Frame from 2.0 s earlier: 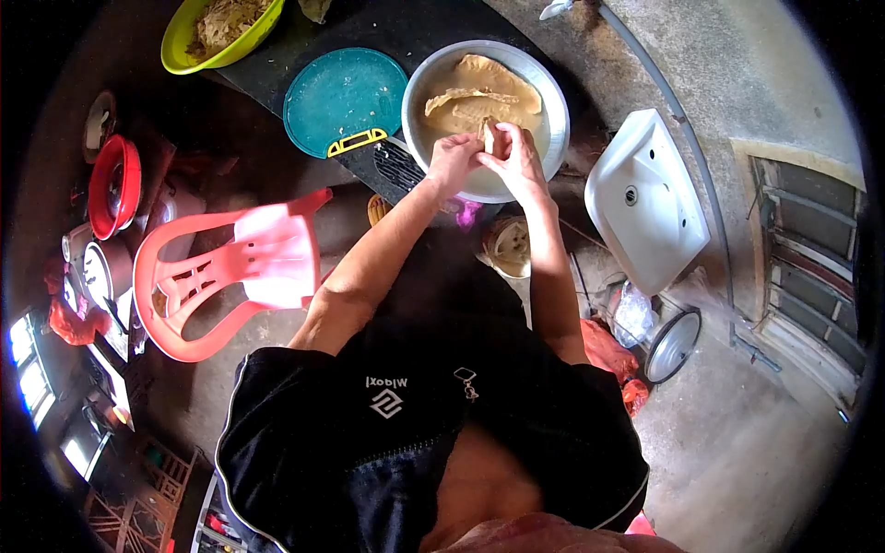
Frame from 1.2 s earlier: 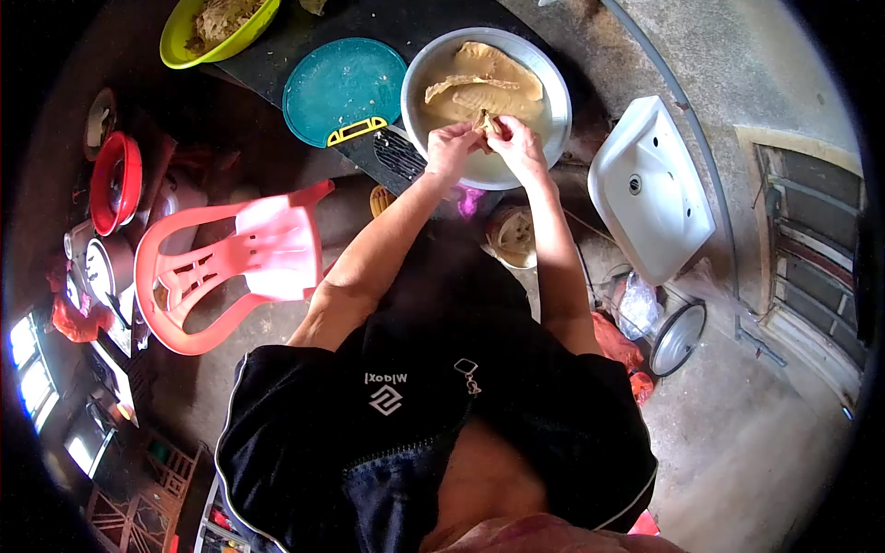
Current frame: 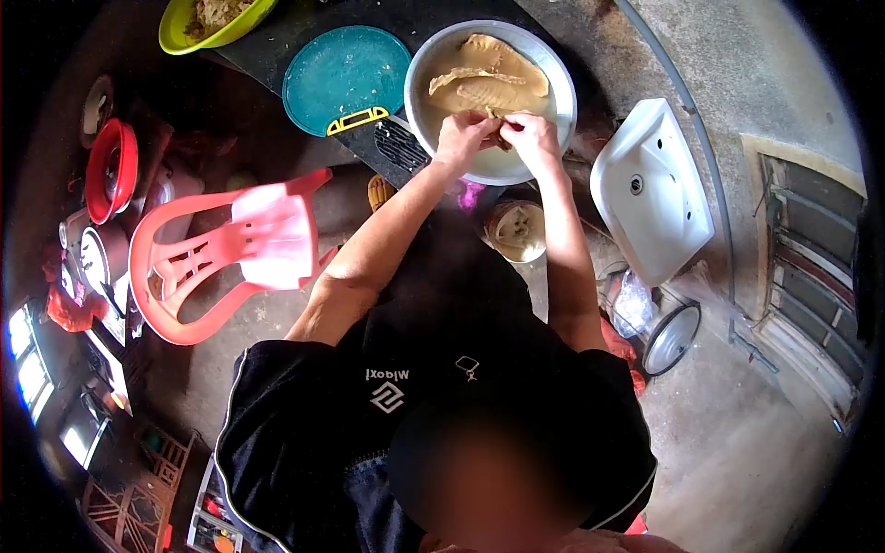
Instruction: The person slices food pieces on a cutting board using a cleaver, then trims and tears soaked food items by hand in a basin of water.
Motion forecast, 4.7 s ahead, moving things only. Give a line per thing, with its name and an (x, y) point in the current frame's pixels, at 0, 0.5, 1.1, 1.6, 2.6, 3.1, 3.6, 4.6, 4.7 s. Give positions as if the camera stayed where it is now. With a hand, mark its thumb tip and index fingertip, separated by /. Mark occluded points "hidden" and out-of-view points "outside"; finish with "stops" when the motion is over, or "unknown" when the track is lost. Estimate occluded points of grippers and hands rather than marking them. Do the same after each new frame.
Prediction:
crumpled tan soaked bamboo shoot piece: (494, 124) (492, 124) (512, 133) (506, 119) (515, 120) (504, 108) (483, 111) (468, 107) (473, 106)
left hand: (493, 120)/(499, 124) (484, 118)/(490, 121) (499, 122)/(506, 133) (496, 98)/(511, 106) (504, 129)/(510, 129) (481, 109)/(495, 110) (492, 121)/(497, 119) (478, 122)/(482, 115) (481, 121)/(485, 114)
right hand: (503, 125)/(506, 119) (496, 128)/(498, 119) (522, 117)/(516, 116) (521, 102)/(521, 97) (540, 104)/(527, 103) (531, 93)/(522, 89) (505, 106)/(500, 108) (493, 115)/(491, 123) (502, 112)/(494, 119)

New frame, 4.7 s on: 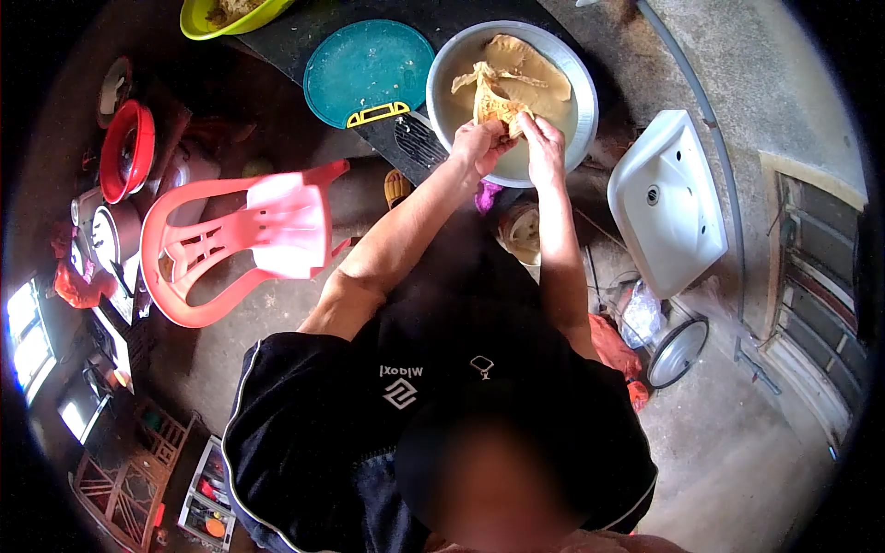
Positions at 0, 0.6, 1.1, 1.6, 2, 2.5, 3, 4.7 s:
crumpled tan soaked bamboo shoot piece: (495, 106) (504, 108) (507, 109) (498, 106) (497, 111) (508, 121) (510, 120) (487, 79)
left hand: (502, 122)/(506, 115) (511, 126)/(513, 123) (505, 126)/(508, 123) (513, 121)/(515, 114) (512, 132)/(512, 130) (511, 138)/(512, 138) (516, 131)/(518, 132) (459, 147)/(454, 145)
right hand: (524, 115)/(515, 121) (535, 115)/(525, 116) (538, 112)/(525, 112) (515, 118)/(522, 116) (520, 137)/(524, 134) (528, 135)/(523, 140) (529, 132)/(525, 137) (516, 139)/(511, 135)

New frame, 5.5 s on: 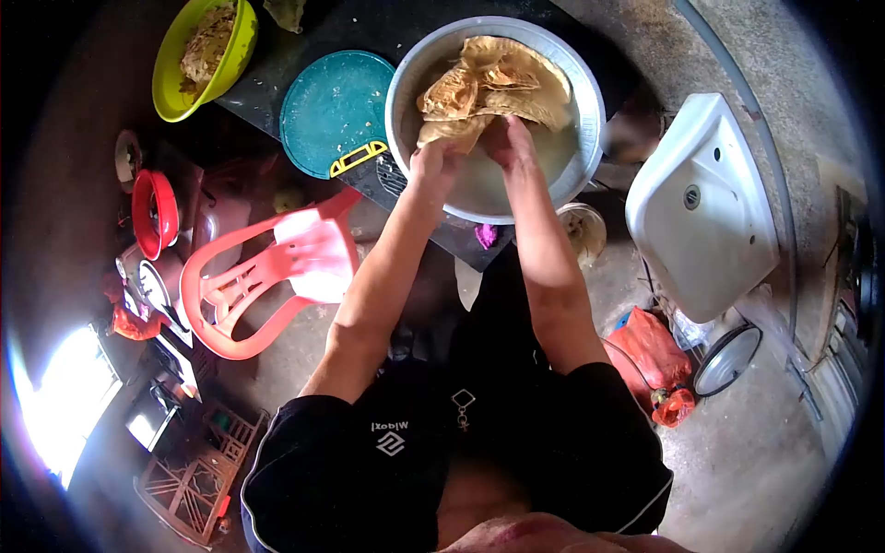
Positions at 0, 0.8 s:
flat ribbed soaked bamboo shoot piece: (454, 133) (496, 159)
left hand: (448, 136)/(447, 136) (465, 179)/(468, 168)
right hand: (505, 106)/(485, 100) (525, 162)/(517, 159)

